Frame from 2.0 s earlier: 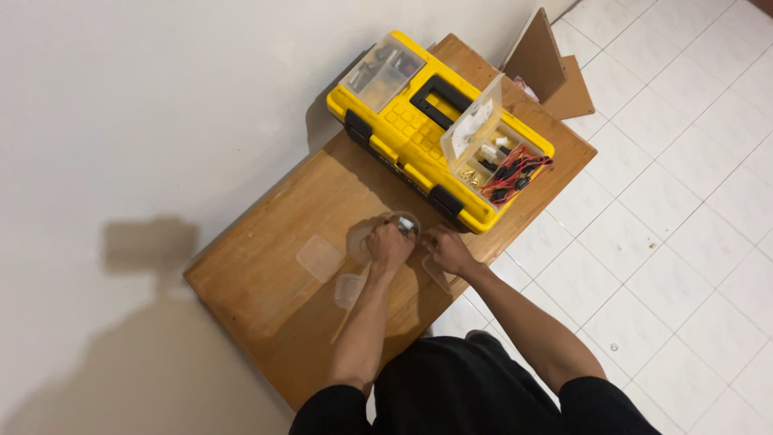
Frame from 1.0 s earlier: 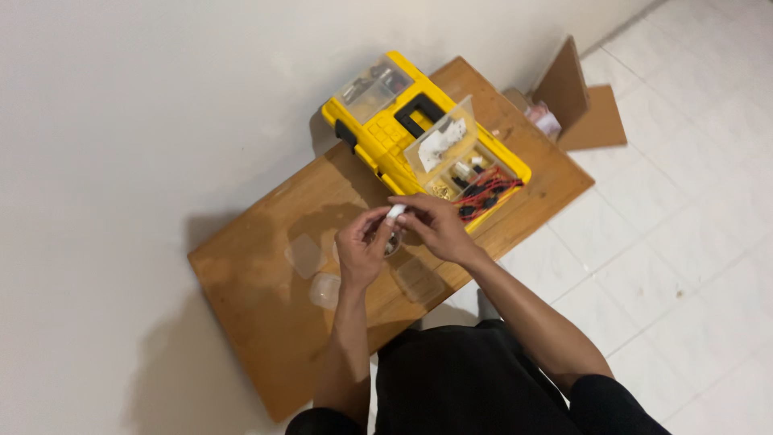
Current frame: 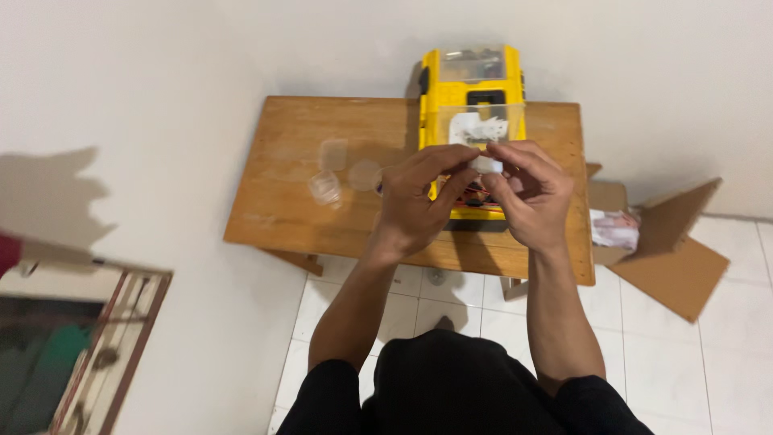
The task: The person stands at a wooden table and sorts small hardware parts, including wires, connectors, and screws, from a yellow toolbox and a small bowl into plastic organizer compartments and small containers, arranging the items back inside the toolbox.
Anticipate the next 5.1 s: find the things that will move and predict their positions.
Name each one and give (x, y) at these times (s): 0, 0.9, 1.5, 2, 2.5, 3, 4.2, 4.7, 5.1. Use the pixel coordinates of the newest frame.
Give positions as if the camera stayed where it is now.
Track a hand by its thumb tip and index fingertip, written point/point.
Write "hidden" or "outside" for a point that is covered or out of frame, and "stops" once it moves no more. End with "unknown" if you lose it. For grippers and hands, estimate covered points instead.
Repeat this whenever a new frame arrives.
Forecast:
white plastic connector plug: (478, 163) (475, 282) (584, 230) (572, 202) (575, 196) (587, 204) (448, 209) (442, 200) (483, 189)
white plastic connector socket: (492, 166) (484, 266) (579, 212) (584, 154) (588, 164) (588, 186) (441, 186) (451, 195) (493, 187)
left hand: (469, 171)/(469, 152) (491, 318)/(486, 296) (632, 263)/(630, 252) (606, 220)/(598, 215) (605, 199)/(600, 188) (614, 204)/(616, 197) (467, 208)/(456, 201) (456, 203)/(443, 190) (496, 193)/(485, 177)
right hand: (487, 175)/(492, 150) (498, 307)/(496, 294) (619, 239)/(616, 228) (640, 165)/(650, 153) (620, 178)/(625, 155) (618, 194)/(640, 180) (465, 192)/(465, 170) (463, 196)/(455, 178) (506, 183)/(499, 170)

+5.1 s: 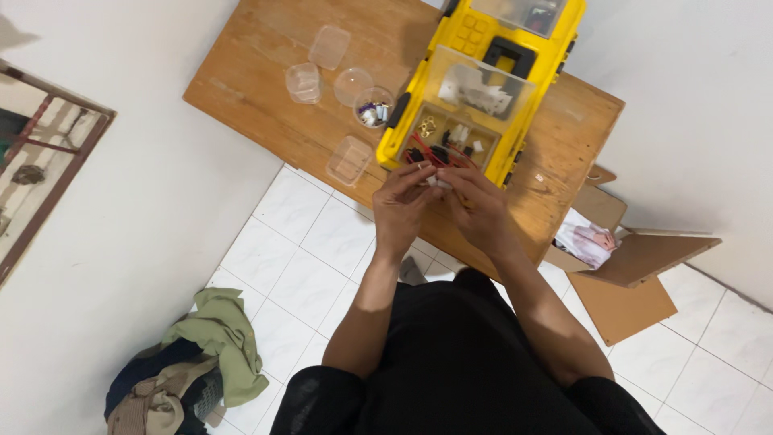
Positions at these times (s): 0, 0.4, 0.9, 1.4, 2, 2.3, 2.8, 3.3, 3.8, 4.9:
white plastic connector plug: (431, 180) (441, 168) (454, 126) hidden hidden hidden hidden (455, 138) stops
white plastic connector socket: (442, 182) (478, 148) (477, 143) hidden hidden hidden hidden (468, 149) stops
left hand: (436, 192)/(431, 170) (444, 178)/(423, 160) (449, 132)/(446, 122) (442, 139)/(445, 126) (446, 131)/(444, 123) (452, 140)/(446, 131) (443, 124)/(444, 122) (341, 198)/(340, 190) (305, 221)/(306, 216) (342, 114)/(350, 106)
right hand: (447, 188)/(443, 172) (481, 155)/(486, 142) (475, 146)/(477, 130) (474, 150)/(472, 141) (476, 154)/(473, 141) (479, 150)/(477, 142) (478, 151)/(474, 143) (476, 181)/(478, 174) (344, 215)/(342, 208) (359, 120)/(369, 116)

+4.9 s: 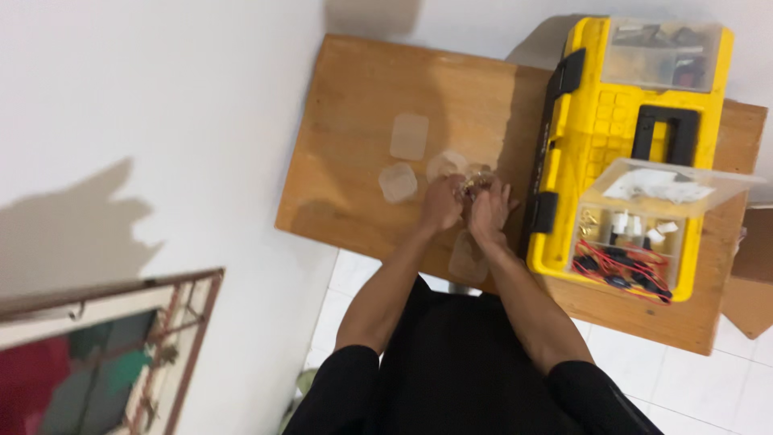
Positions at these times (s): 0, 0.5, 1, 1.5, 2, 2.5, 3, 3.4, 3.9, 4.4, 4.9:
small purple connector: hidden hidden (532, 171) (632, 184) (606, 212) (564, 284) (645, 291) (613, 331) (643, 299) hidden hidden
small purple and brass connector: hidden hidden (492, 188) hidden hidden hidden hidden hidden hidden (615, 282) (607, 292)
left hand: (458, 190)/(463, 178) (460, 194)/(463, 182) (523, 186)/(526, 168) (629, 195)/(634, 182) (609, 225)/(611, 208) (555, 277)/(553, 271) (531, 334)/(533, 328) (591, 321)/(585, 312) (628, 298)/(623, 286) (614, 286)/(609, 283) (609, 295)/(603, 291)
right hand: (474, 189)/(482, 180) (470, 201)/(476, 193) (533, 176)/(536, 164) (622, 187)/(621, 180) (602, 215)/(601, 210) (571, 298)/(570, 282) (645, 295)/(647, 288) (622, 339)/(624, 319) (664, 317)/(659, 304) (689, 244)/(689, 236) (678, 215)/(674, 202)

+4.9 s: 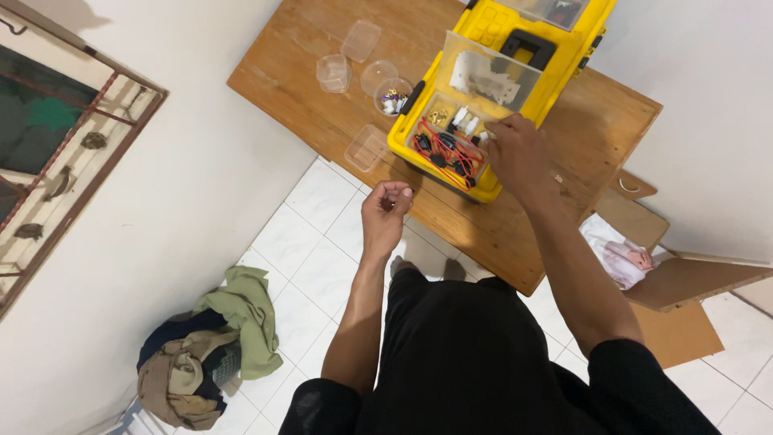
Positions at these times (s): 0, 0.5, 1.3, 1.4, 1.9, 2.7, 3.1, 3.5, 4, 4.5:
bundle of red and black wires: (447, 153) (447, 153) (447, 153) (447, 153) (431, 149) (444, 157) (447, 156) (447, 154) (445, 153) (444, 138)
small purple and brass connector: (409, 190) (405, 191) (403, 181) (406, 178) (413, 152) hidden hidden hidden hidden hidden
left hand: (409, 191)/(408, 189) (405, 193)/(403, 191) (404, 185)/(401, 180) (406, 182)/(402, 177) (412, 154)/(412, 147) (416, 151)/(425, 142) (412, 154)/(425, 147) (412, 152)/(427, 145) (413, 152)/(426, 146) (418, 146)/(423, 144)
right hand: (488, 142)/(488, 129) (478, 138)/(484, 134) (479, 135)/(480, 125) (480, 136)/(483, 130) (440, 140)/(442, 132) (453, 185)/(449, 176) (457, 175)/(454, 168) (453, 180)/(453, 169) (444, 196)/(454, 175) (450, 159)/(455, 161)

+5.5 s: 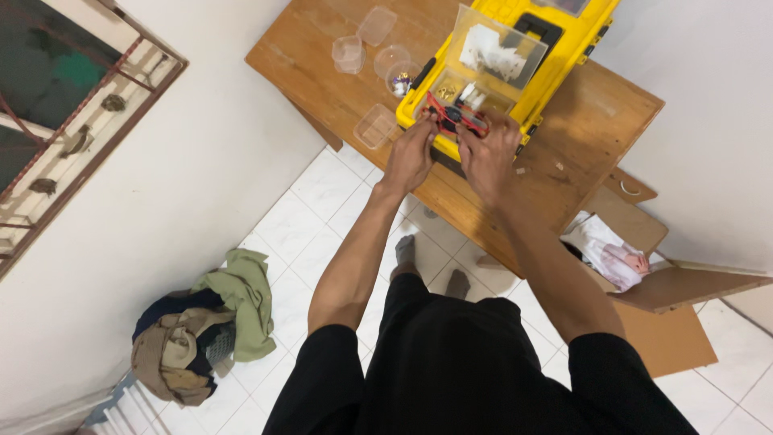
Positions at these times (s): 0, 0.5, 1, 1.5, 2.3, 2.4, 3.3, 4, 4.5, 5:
bundle of red and black wires: (455, 117) (448, 118) (445, 110) (429, 133) stops
small purple and brass connector: hidden hidden hidden (427, 70) (419, 56) (431, 64) hidden hidden hidden hidden
small purple and metal connector: hidden hidden hidden hidden hidden hidden hidden hidden (370, 74) (289, 20)
left hand: (430, 134)/(434, 128) (431, 134)/(434, 133) (407, 115)/(409, 109) (420, 75)/(424, 64) (408, 51)/(413, 42) (410, 48)/(417, 40) (367, 68)/(369, 66) (387, 101)/(391, 102) (371, 67)/(373, 66) (277, 19)/(283, 16)
right hand: (460, 141)/(458, 124) (459, 143)/(466, 120) (450, 132)/(463, 100) (429, 82)/(433, 65) (426, 65)/(429, 65) (435, 68)/(439, 69) (327, 79)/(332, 74) (359, 109)/(367, 96) (349, 104)/(354, 99) (290, 41)/(296, 29)

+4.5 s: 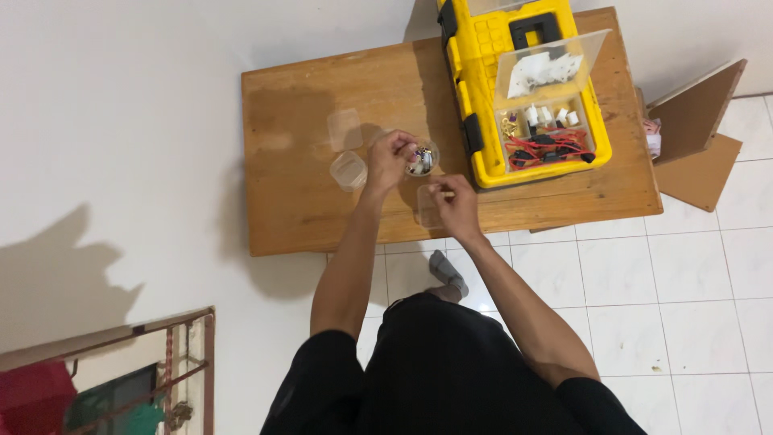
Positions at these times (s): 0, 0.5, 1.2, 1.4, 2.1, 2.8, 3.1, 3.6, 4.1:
small purple and metal connector: (418, 151) (420, 169) (378, 158) (364, 153) (362, 156) (464, 183) (545, 200) (583, 203) (591, 157)
left hand: (415, 145)/(415, 142) (416, 177)/(417, 169) (369, 159)/(375, 153) (356, 153)/(362, 146) (355, 152)/(368, 148) (460, 180)/(468, 177) (540, 201)/(548, 192) (582, 201)/(577, 197) (591, 161)/(594, 149)
right hand: (432, 188)/(431, 180) (427, 184)/(429, 170) (378, 168)/(383, 163) (366, 159)/(369, 155) (365, 161)/(367, 160) (470, 189)/(470, 191) (551, 203)/(544, 206) (590, 205)/(584, 207) (603, 150)/(593, 157)

